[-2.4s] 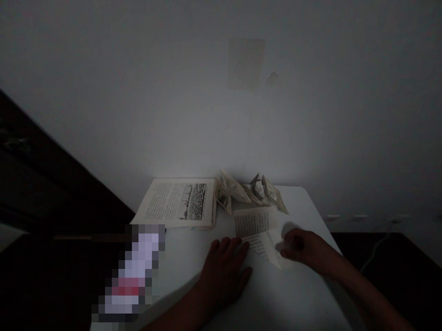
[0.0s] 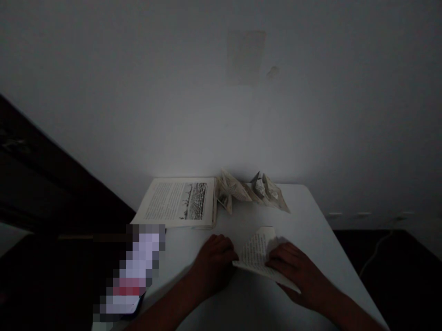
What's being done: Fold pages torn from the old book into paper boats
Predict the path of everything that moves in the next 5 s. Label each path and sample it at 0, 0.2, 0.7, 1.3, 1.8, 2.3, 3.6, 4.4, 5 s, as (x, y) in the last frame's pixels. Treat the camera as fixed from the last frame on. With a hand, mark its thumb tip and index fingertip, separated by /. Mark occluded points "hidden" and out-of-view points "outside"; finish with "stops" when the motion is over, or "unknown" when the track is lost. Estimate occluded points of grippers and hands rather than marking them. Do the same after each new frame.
printed loose book page: (262, 257) (260, 251) (255, 247) (253, 245) (245, 243) (244, 245) (245, 244) (248, 240) (247, 232)
left hand: (235, 261)/(237, 263) (237, 260)/(236, 262) (237, 257)/(231, 259) (237, 256)/(229, 259) (239, 255)/(228, 257) (238, 256)/(228, 257) (237, 257)/(228, 259) (235, 272)/(244, 259) (231, 268)/(242, 252)
right hand: (281, 281)/(265, 267) (275, 268)/(268, 266) (270, 258)/(269, 258) (270, 255)/(275, 255) (242, 257)/(251, 257) (248, 260)/(253, 257) (253, 263)/(259, 263) (252, 268)/(242, 263) (248, 272)/(238, 242)

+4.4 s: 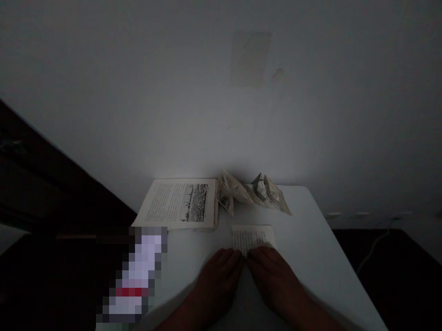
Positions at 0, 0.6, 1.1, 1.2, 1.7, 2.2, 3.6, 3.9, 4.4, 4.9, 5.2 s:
printed loose book page: (250, 243) (250, 234) (254, 240) (254, 240) (241, 235) (243, 238) (257, 255) (258, 253) (257, 242) (258, 239) (260, 235)
left hand: (238, 275)/(247, 263) (234, 272)/(245, 255) (235, 276)/(248, 254) (237, 276)/(249, 255) (239, 278)/(247, 257) (237, 274)/(245, 257) (237, 250)/(240, 244) (241, 243)/(249, 240) (237, 247)/(244, 247) (239, 247)/(243, 243) (241, 244)/(240, 247)
right hand: (254, 271)/(245, 266) (251, 275)/(241, 245) (263, 250)/(256, 226) (263, 248)/(257, 225) (249, 270)/(239, 242) (253, 248)/(248, 222) (280, 270)/(269, 274) (283, 277)/(260, 261) (265, 277)/(260, 270) (265, 258)/(261, 257) (268, 249)/(263, 248)

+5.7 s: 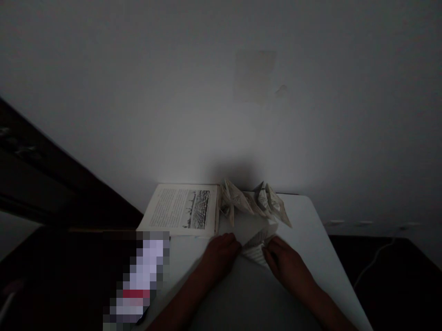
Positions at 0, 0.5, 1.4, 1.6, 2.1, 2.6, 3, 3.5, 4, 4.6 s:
left hand: (238, 249)/(237, 252) (247, 269)/(253, 256) (253, 280)/(252, 256) (250, 282)/(250, 254) (251, 284)/(250, 254) (254, 281)/(248, 251) (254, 282)/(248, 249) (255, 281)/(248, 250) (255, 282)/(248, 251) (253, 281)/(255, 258)

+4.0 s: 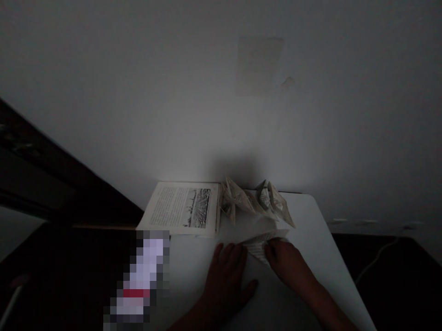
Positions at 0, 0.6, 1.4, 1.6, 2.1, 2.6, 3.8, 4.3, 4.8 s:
printed loose book page: (260, 246) (260, 245) (263, 248) (265, 252) (269, 256) (261, 270) (253, 268) (254, 271) (257, 268)
left hand: (256, 283)/(250, 251) (255, 281)/(256, 258) (256, 284)/(249, 251) (256, 283)/(249, 251) (255, 284)/(250, 253) (246, 267)/(247, 248) (246, 266)/(253, 253) (248, 267)/(256, 258) (251, 276)/(249, 272)
right hand: (267, 245)/(268, 255) (267, 246)/(267, 254) (270, 265)/(279, 266) (278, 271)/(286, 273) (290, 256)/(293, 256) (268, 252)/(264, 256) (258, 260)/(257, 253) (258, 259)/(256, 248) (272, 268)/(262, 266)

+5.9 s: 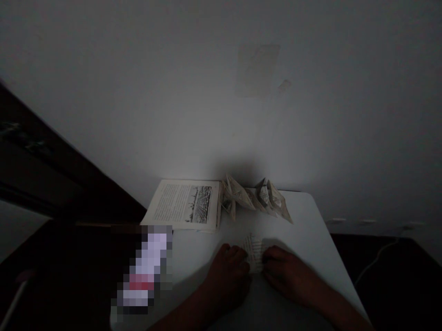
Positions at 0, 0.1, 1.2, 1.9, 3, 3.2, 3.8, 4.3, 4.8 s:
printed loose book page: (256, 260) (255, 260) (252, 258) (246, 261) (249, 261) stops
left hand: (251, 282)/(247, 276) (250, 279)/(247, 276) (250, 266)/(245, 266) (232, 268)/(225, 263) (238, 268)/(224, 256) (237, 268)/(224, 256) (232, 269)/(221, 263) (227, 268)/(219, 266) (227, 271)/(223, 259)
right hand: (267, 274)/(265, 280) (266, 273)/(265, 279) (257, 266)/(257, 266) (258, 266)/(258, 258) (259, 266)/(265, 256) (266, 266)/(270, 254) (277, 264)/(282, 257) (293, 262)/(299, 268) (278, 266)/(281, 268)

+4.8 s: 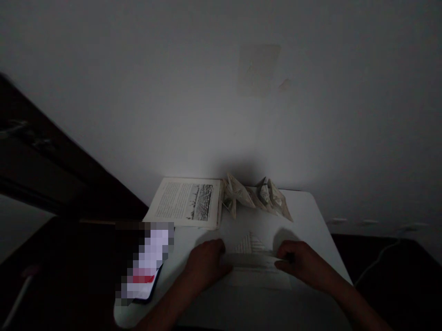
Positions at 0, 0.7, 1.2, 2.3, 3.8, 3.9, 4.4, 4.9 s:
printed loose book page: (253, 258) (247, 257) (251, 261) (250, 261) (242, 262) (241, 262) (242, 261) (253, 261)
left hand: (228, 267)/(224, 256) (248, 247)/(248, 239) (242, 281)/(241, 262) (242, 270)/(237, 269) (220, 268)/(212, 263) (217, 268)/(209, 264) (226, 265)/(223, 265) (247, 265)/(241, 264)
right hand: (277, 263)/(281, 265) (271, 269)/(268, 269) (271, 268)/(269, 271) (263, 265)/(265, 262) (257, 264)/(267, 261) (257, 264)/(267, 261) (257, 264)/(265, 258) (264, 264)/(271, 255)

